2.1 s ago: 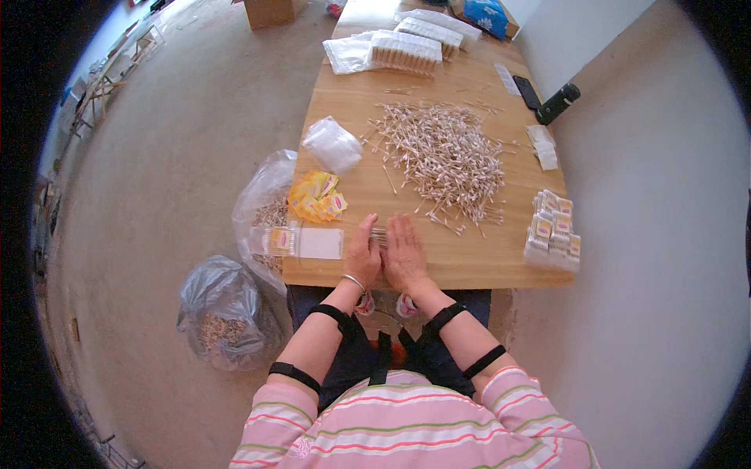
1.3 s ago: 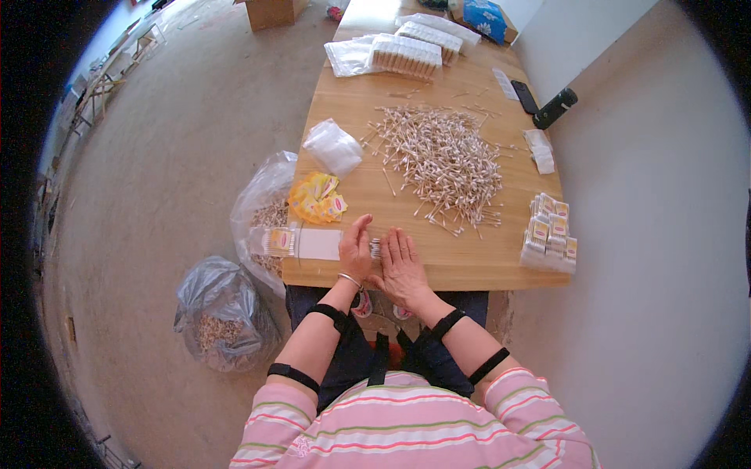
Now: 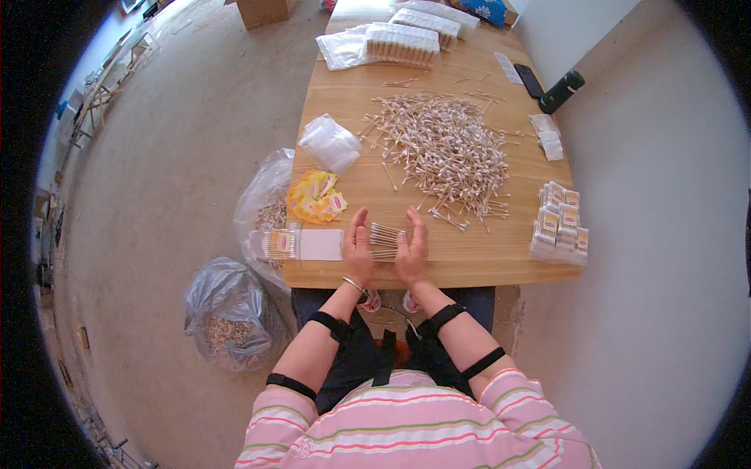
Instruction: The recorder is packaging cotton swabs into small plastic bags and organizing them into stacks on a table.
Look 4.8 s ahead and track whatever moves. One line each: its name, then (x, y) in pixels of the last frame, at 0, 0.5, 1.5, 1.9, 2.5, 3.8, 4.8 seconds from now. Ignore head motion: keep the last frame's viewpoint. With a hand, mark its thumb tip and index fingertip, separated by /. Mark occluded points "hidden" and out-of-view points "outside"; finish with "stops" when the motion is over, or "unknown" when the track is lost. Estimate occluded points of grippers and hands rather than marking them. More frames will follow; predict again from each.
left hand: (361, 225)/(363, 210) (362, 225)/(367, 211) (364, 225)/(369, 211) (362, 227)/(365, 212) (361, 225)/(361, 209) (374, 257)/(371, 239) (392, 277)/(381, 249)
right hand: (402, 236)/(409, 211) (398, 236)/(398, 215) (392, 239)/(399, 214) (390, 193)/(394, 182) (401, 225)/(396, 222) (376, 276)/(391, 229) (388, 262)/(392, 227)

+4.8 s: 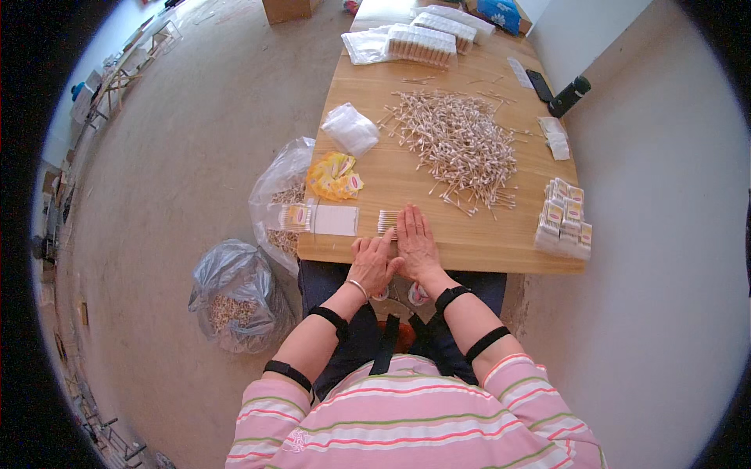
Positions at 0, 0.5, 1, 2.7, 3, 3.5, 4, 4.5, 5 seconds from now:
bunch of cotton swabs: (393, 224) (394, 224) (394, 224) (394, 224) (395, 224) (395, 225) (391, 228) (362, 227) (347, 223)
left hand: (401, 258)/(393, 230) (401, 254)/(393, 228) (402, 248)/(392, 225) (391, 242)/(392, 217) (388, 243)/(391, 214) (390, 239)/(386, 210) (378, 219)/(375, 202) (349, 212)/(351, 197) (325, 213)/(332, 201)

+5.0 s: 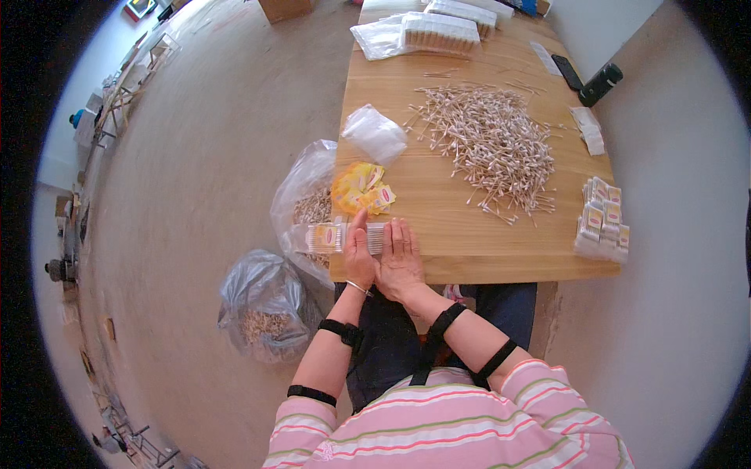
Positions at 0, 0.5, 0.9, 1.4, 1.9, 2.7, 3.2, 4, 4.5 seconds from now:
bunch of cotton swabs: (379, 238) (375, 237) (366, 237) (349, 239) (346, 238) hidden hidden hidden hidden
small clear plastic bag with yellow label: (322, 237) (322, 237) (329, 235) (337, 236) (329, 237) (327, 235) (326, 236) (320, 238) (320, 238)
left hand: (354, 230)/(361, 214) (359, 225)/(366, 211) (318, 226)/(305, 211) (316, 222)/(327, 217) (301, 219)/(316, 210) (317, 221)/(327, 211) (347, 227)/(334, 209) (433, 237)/(436, 216) (427, 237)/(434, 219)
right hand: (372, 259)/(389, 225) (368, 261)/(384, 227) (358, 260)/(379, 224) (342, 260)/(360, 223) (349, 239)/(364, 208) (324, 239)/(334, 212) (495, 213)/(516, 197) (467, 205)/(466, 185) (483, 215)/(480, 199)

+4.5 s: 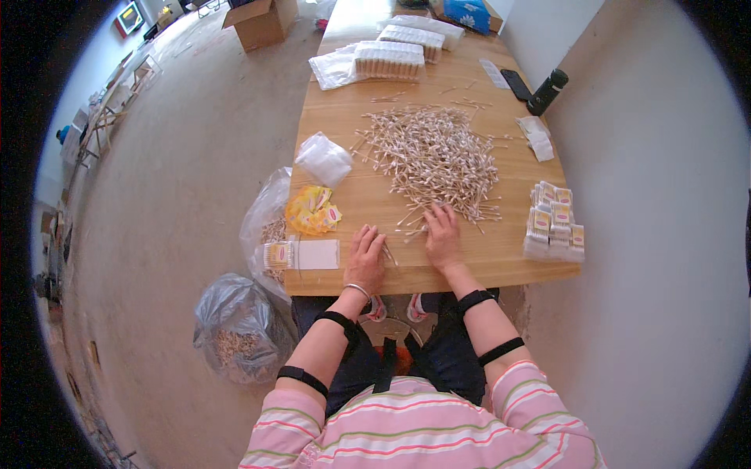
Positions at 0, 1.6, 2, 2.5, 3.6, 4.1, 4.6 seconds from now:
right hand: (429, 228)/(425, 213) (422, 233)/(415, 223) (401, 231)/(403, 225) (432, 230)/(428, 220) (434, 239)/(430, 233) (419, 228)/(418, 225) (422, 221)/(418, 216)

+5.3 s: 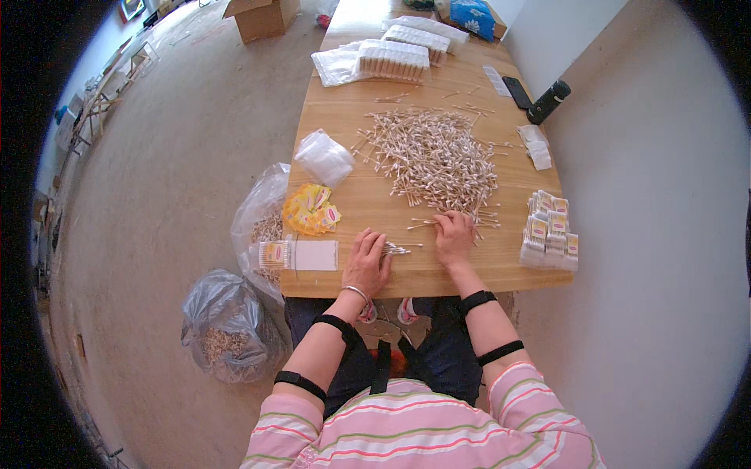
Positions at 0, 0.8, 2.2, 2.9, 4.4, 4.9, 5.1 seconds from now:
bunch of cotton swabs: (393, 249) (389, 247) (377, 251) stops
left hand: (388, 256)/(383, 235) (384, 254)/(384, 241) (363, 248)/(360, 225) (359, 242)/(357, 223) (345, 234)/(348, 219) (348, 233)/(353, 219) unknown
right hand: (435, 228)/(433, 219) (398, 242)/(394, 237) (374, 269)/(379, 235) (372, 271)/(380, 235) (378, 245)/(375, 227) (382, 250)/(386, 227) (387, 249)/(399, 225)

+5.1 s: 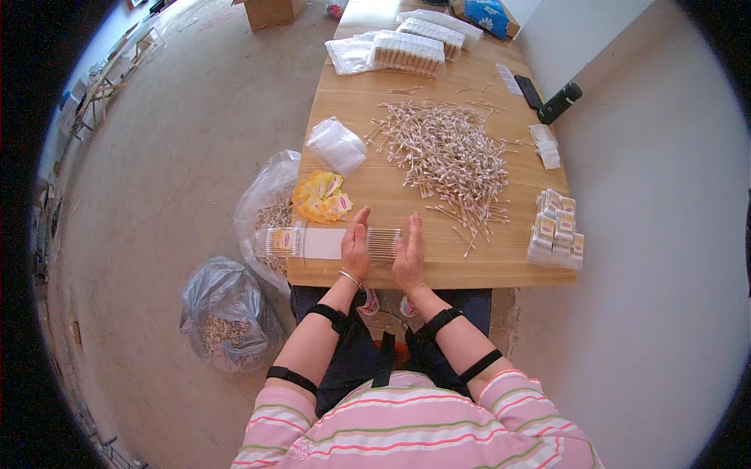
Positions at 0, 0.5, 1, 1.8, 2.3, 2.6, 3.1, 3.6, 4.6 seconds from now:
right hand: (398, 240)/(410, 217) (394, 245)/(409, 218) (368, 272)/(391, 228) (382, 263)/(391, 224) unknown

